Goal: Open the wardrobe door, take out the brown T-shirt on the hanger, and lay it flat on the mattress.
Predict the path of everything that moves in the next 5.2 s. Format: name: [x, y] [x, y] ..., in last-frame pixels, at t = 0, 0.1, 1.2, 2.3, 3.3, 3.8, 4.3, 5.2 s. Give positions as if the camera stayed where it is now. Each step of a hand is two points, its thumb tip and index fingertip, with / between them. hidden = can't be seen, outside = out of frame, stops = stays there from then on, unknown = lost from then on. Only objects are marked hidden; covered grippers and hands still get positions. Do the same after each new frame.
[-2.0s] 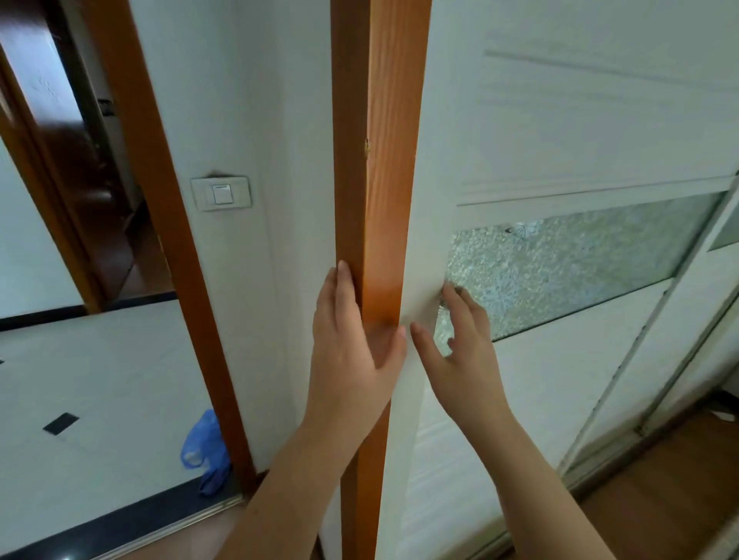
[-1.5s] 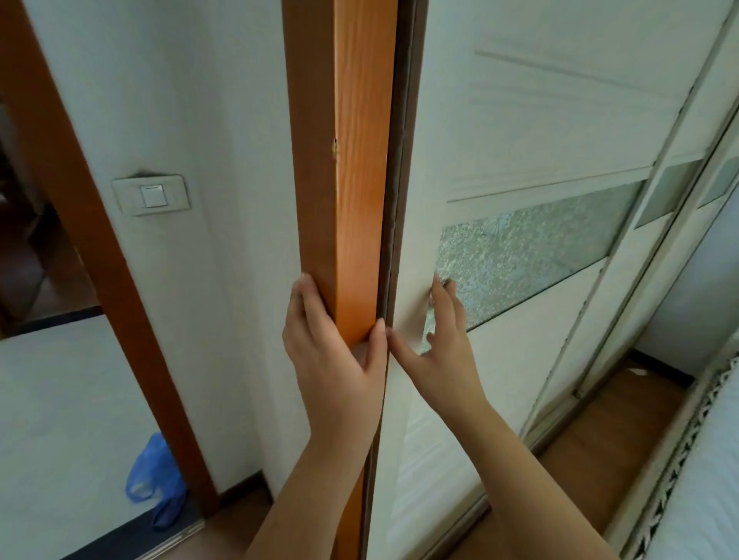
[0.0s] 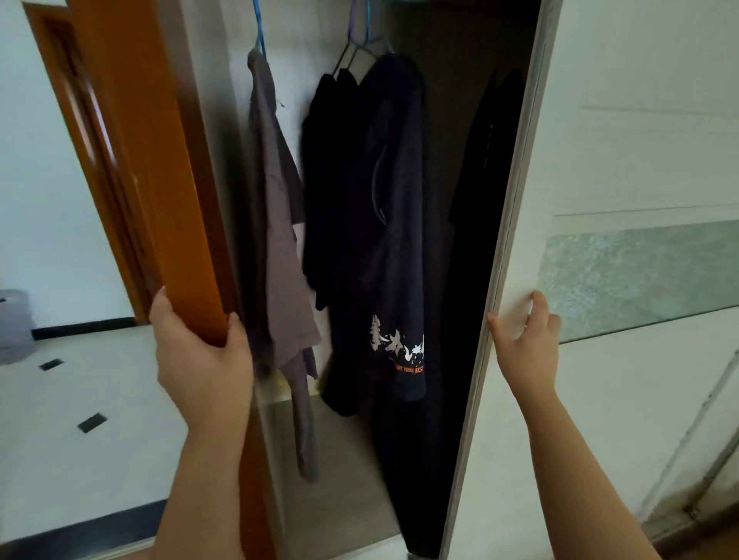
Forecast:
white sliding wardrobe door: [647, 294] [645, 290] [595, 279] [595, 279] [595, 279] [595, 279] [595, 279] hidden
brown T-shirt on a blue hanger: [283, 260] [283, 260] [283, 260] [298, 236] [374, 334] [405, 503] outside hidden
left hand: [236, 303]/[168, 279] [236, 303]/[168, 279] [213, 143]/[98, 38] [204, 129]/outside [360, 229]/[337, 169] [371, 300]/[355, 249] outside unknown
right hand: [488, 313]/[534, 289] [491, 313]/[535, 290] [256, 79]/[271, 85] [304, 78]/[304, 96] [454, 170]/[442, 194] [542, 493]/[533, 532] unknown

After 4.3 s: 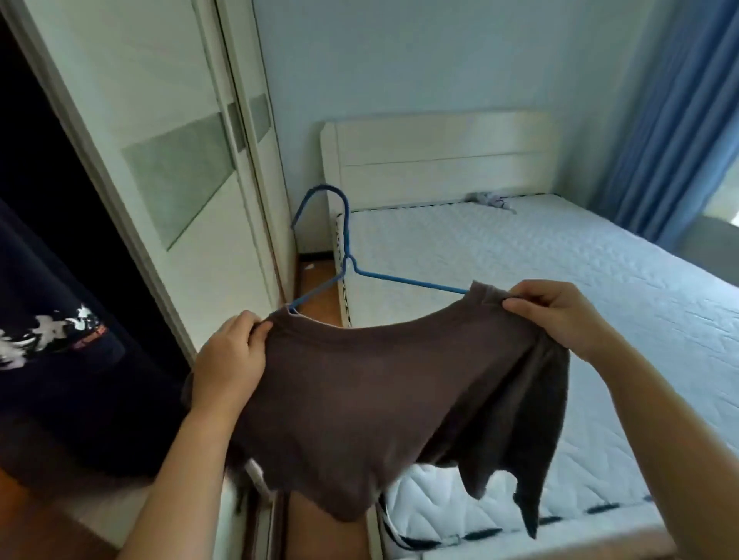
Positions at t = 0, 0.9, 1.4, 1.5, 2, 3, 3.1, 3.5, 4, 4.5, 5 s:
brown T-shirt on a blue hanger: [375, 404] outside outside outside outside outside outside outside [733, 378] [722, 386] [728, 388]
left hand: [264, 323]/[260, 331] outside outside outside outside outside outside [729, 278]/[728, 286] [659, 306]/[655, 311] [651, 316]/[649, 319] [666, 316]/[655, 315]
right hand: [498, 301]/[496, 309] outside outside outside outside outside outside outside outside [738, 305]/[736, 306] outside

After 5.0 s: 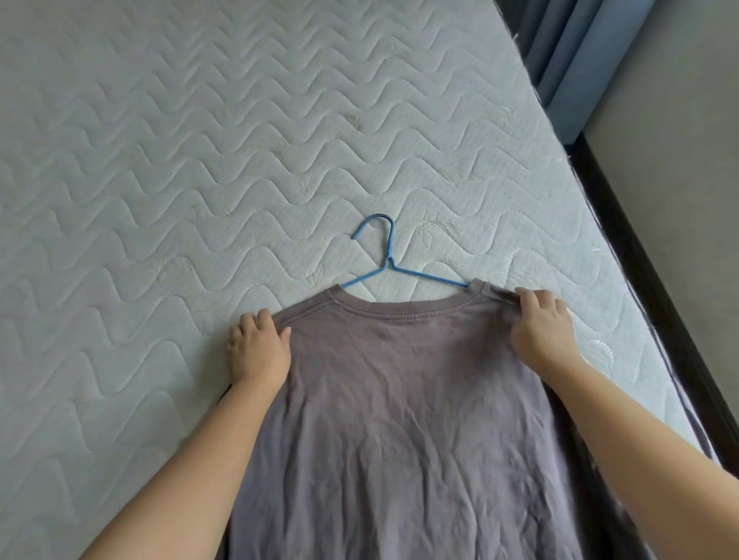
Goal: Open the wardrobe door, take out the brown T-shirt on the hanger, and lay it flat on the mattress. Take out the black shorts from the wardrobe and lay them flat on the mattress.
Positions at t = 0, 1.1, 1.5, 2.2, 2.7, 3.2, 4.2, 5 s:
brown T-shirt on a blue hanger: [410, 462] outside stops
right hand: [527, 319]/[524, 294] outside unknown

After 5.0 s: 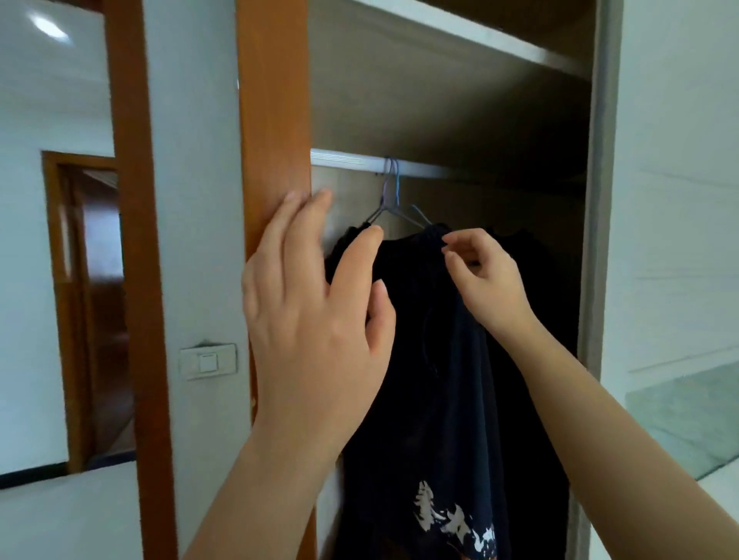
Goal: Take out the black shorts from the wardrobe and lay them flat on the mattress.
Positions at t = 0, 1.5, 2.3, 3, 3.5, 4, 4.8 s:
black shorts with white print on a purple hanger: [433, 398] [466, 448] hidden hidden hidden hidden hidden
left hand: [363, 270]/[364, 226] [366, 348]/[379, 304] outside unknown
right hand: [447, 249]/[439, 237] [509, 262]/[514, 264] unknown

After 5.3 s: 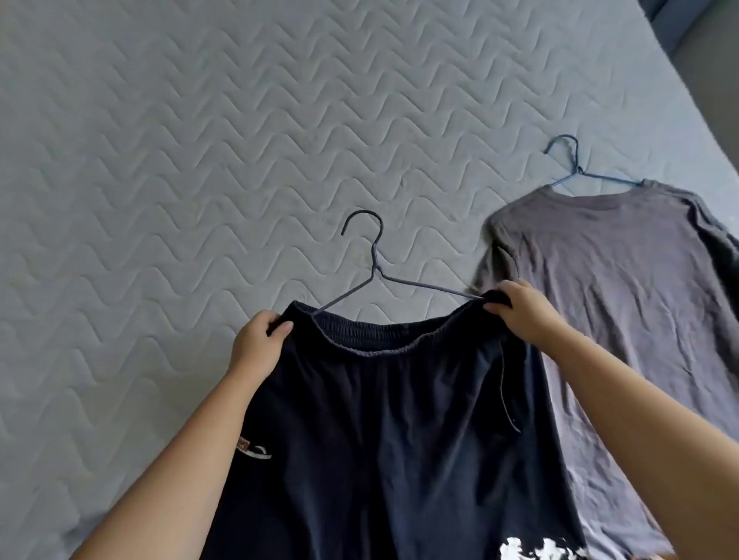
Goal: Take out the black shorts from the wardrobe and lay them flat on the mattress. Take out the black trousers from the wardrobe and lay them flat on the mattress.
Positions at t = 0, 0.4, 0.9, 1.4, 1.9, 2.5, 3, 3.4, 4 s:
black shorts with white print on a purple hanger: [387, 456] [392, 400] [395, 374] [399, 367] [376, 355] [376, 355] [376, 355] [376, 355] hidden
left hand: [287, 319]/[283, 318] [310, 256]/[303, 259] [316, 238]/[311, 243] [303, 261]/[298, 261] [283, 479]/[293, 465] outside outside outside outside
right hand: [487, 304]/[496, 298] [477, 244]/[479, 238] [466, 231]/[471, 226] [495, 272]/[489, 257] [578, 457]/[566, 442] outside/[479, 555] outside outside outside

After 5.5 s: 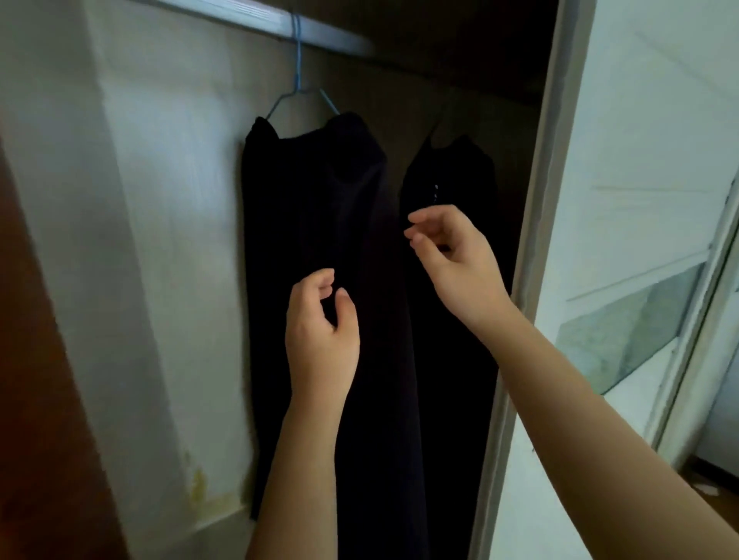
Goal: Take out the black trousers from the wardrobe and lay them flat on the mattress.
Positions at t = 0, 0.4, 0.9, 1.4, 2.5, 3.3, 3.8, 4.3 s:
black trousers on a blue hanger: [358, 369] [347, 316] [347, 295] [344, 312] hidden hidden hidden hidden
left hand: [341, 290]/[337, 267] [268, 203]/[263, 185] [251, 226]/[245, 198] [271, 215]/[265, 187] outside unknown
right hand: [414, 233]/[405, 215] [339, 113]/[358, 107] [357, 101]/[363, 120] [368, 90]/[371, 116] unknown

